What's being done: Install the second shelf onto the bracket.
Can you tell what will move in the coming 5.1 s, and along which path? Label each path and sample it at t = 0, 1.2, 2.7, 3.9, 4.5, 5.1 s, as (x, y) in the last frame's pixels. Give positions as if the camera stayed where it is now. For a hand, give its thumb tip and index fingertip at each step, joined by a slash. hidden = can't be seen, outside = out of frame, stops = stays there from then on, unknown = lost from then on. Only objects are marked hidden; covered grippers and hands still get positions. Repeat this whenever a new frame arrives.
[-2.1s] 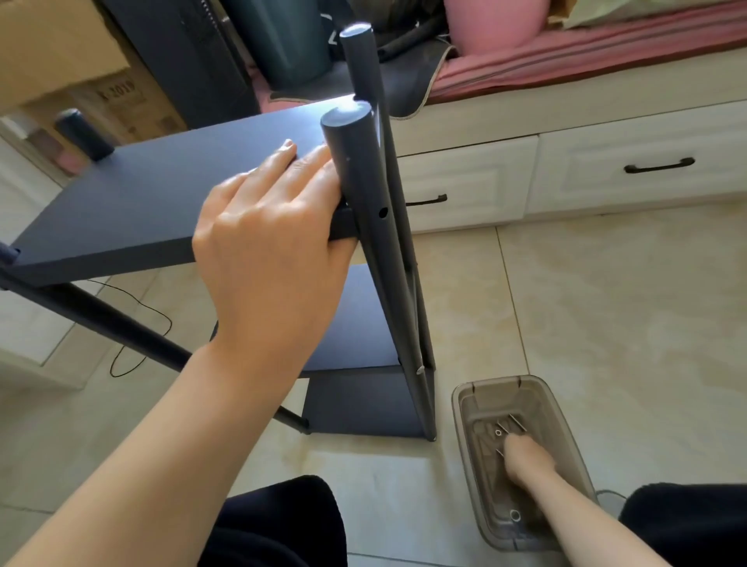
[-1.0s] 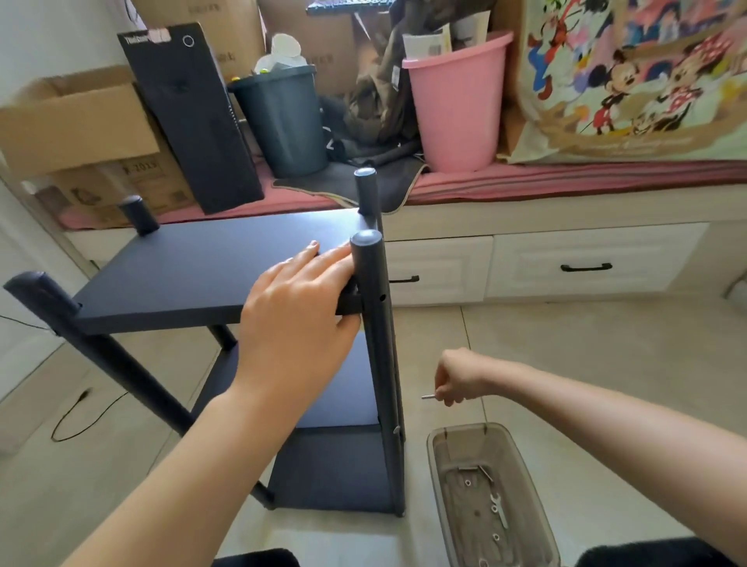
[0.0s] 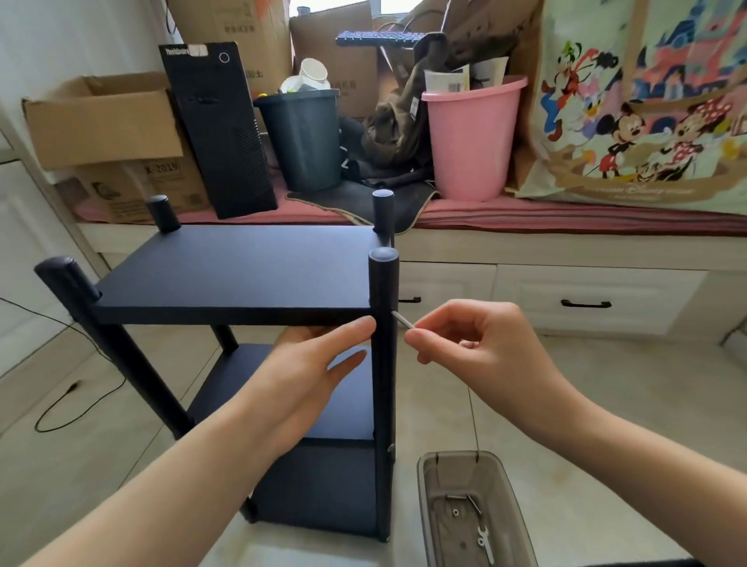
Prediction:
left hand: (373, 324)/(378, 316) (369, 316)/(383, 311) (367, 313)/(380, 310) stops
right hand: (407, 336)/(408, 342) (401, 337)/(410, 326) (393, 322)/(397, 313) (397, 320)/(404, 315) (392, 314)/(405, 311) (394, 315)/(405, 312)

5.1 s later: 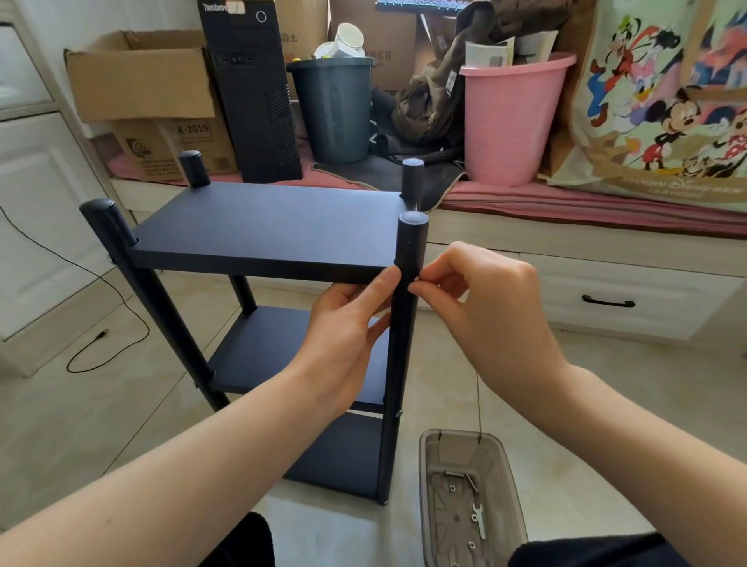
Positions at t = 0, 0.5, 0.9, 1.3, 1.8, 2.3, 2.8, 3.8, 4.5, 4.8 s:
black three-tier shelf rack: (294, 333) (294, 332) (294, 333) (295, 331) (287, 337) (292, 332) (297, 331) (323, 311) (336, 299) (329, 302)
translucent gray plastic box: (472, 503) (472, 503) (472, 503) (472, 503) (472, 503) (472, 503) (472, 503) (472, 503) (472, 503) (486, 459)
left hand: (391, 273)/(399, 271) (390, 273)/(397, 270) (390, 272)/(397, 271) (404, 288)/(409, 282) (415, 278)/(374, 229) (418, 266)/(387, 234) (418, 263)/(388, 238) (418, 259)/(384, 245) (422, 255)/(387, 247) (428, 255)/(394, 247)
right hand: (415, 284)/(427, 281) (413, 282)/(426, 282) (411, 280)/(424, 282) (409, 277)/(404, 229) (415, 252)/(412, 208) (424, 229)/(401, 234) (460, 315)/(445, 313) (457, 483)/(458, 483) (460, 469)/(456, 472) (490, 429)/(487, 435)

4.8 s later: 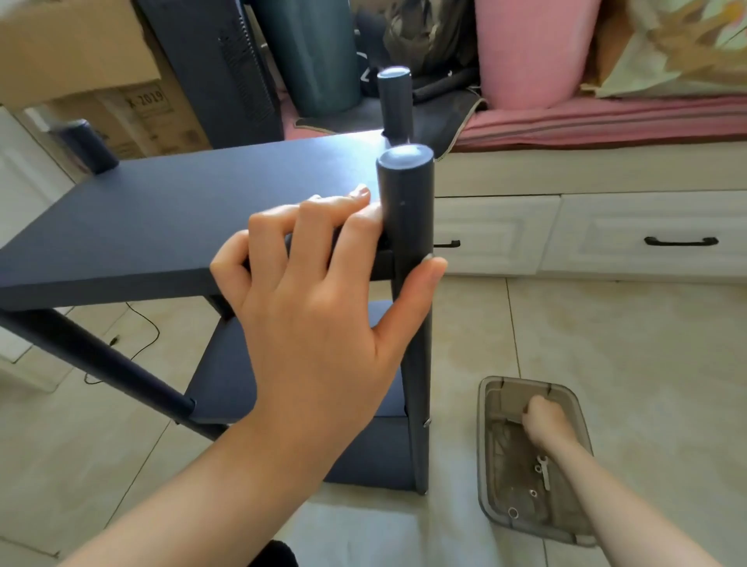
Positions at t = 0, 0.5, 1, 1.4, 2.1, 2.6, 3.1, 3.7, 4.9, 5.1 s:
black three-tier shelf rack: (280, 333) (264, 357) (272, 367) (235, 364) (61, 473) (123, 466) (194, 475) (257, 444) (262, 424) (267, 426)
translucent gray plastic box: (537, 459) (530, 431) (530, 431) (530, 431) (530, 431) (530, 431) (530, 431) hidden hidden hidden
left hand: (427, 243)/(375, 231) (438, 240)/(385, 217) (450, 238)/(386, 218) (371, 212)/(330, 197) outside outside (1, 562)/outside outside/(85, 492) outside/(104, 501) outside/(104, 515)
right hand: (537, 416)/(535, 422) (485, 358)/(486, 354) (437, 321)/(429, 324) (393, 301)/(382, 314) (136, 276)/(123, 297) (87, 348)/(75, 367) (140, 412)/(142, 431) (188, 435)/(188, 451) (119, 516)/(120, 517) (113, 528)/(111, 530)

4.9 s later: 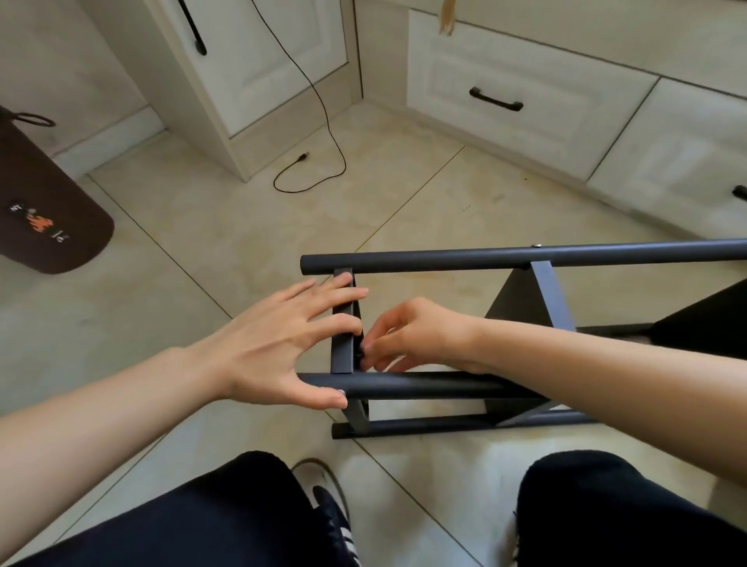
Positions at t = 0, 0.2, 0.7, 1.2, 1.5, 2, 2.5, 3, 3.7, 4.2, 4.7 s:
silver bolt: (341, 393) (338, 406) (335, 415) stops
left hand: (350, 398)/(361, 332) (347, 410)/(359, 346) (348, 419)/(362, 352) stops
right hand: (365, 352)/(364, 353) (358, 361)/(352, 359) (347, 373)/(350, 370) (342, 385)/(347, 385) (343, 386)/(345, 388) (343, 387)/(344, 396) (343, 385)/(345, 395) (341, 387)/(345, 394) (340, 384)/(349, 396) (342, 386)/(348, 391) (339, 387)/(354, 394)

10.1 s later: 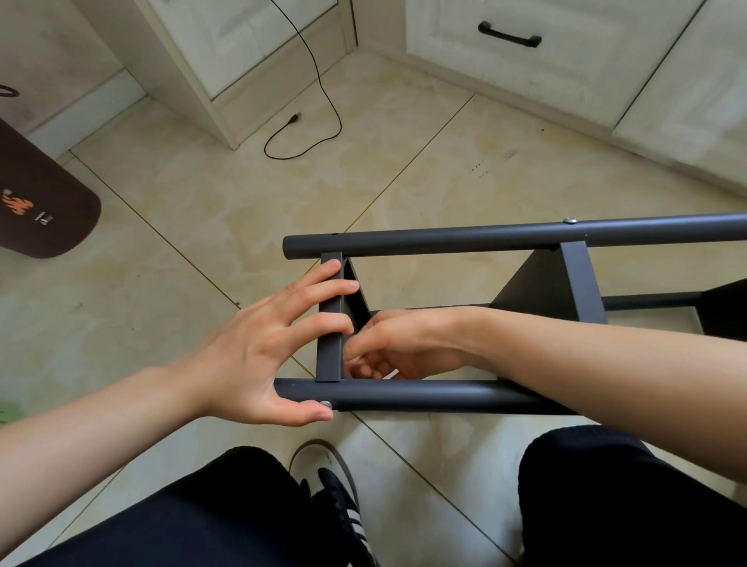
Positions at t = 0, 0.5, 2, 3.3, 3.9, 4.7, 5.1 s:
black three-tier shelf rack: (550, 319) (550, 319) (566, 346) (574, 351) (587, 307) hidden hidden
silver bolt: (326, 404) (326, 404) (330, 394) (333, 336) hidden hidden hidden
left hand: (338, 406)/(353, 329) (339, 404)/(354, 329) (338, 403)/(360, 307) (362, 305)/(348, 315) unknown
right hand: (340, 367)/(354, 378) (343, 370)/(361, 372) (383, 372)/(379, 378) (399, 348)/(409, 346) outside unknown

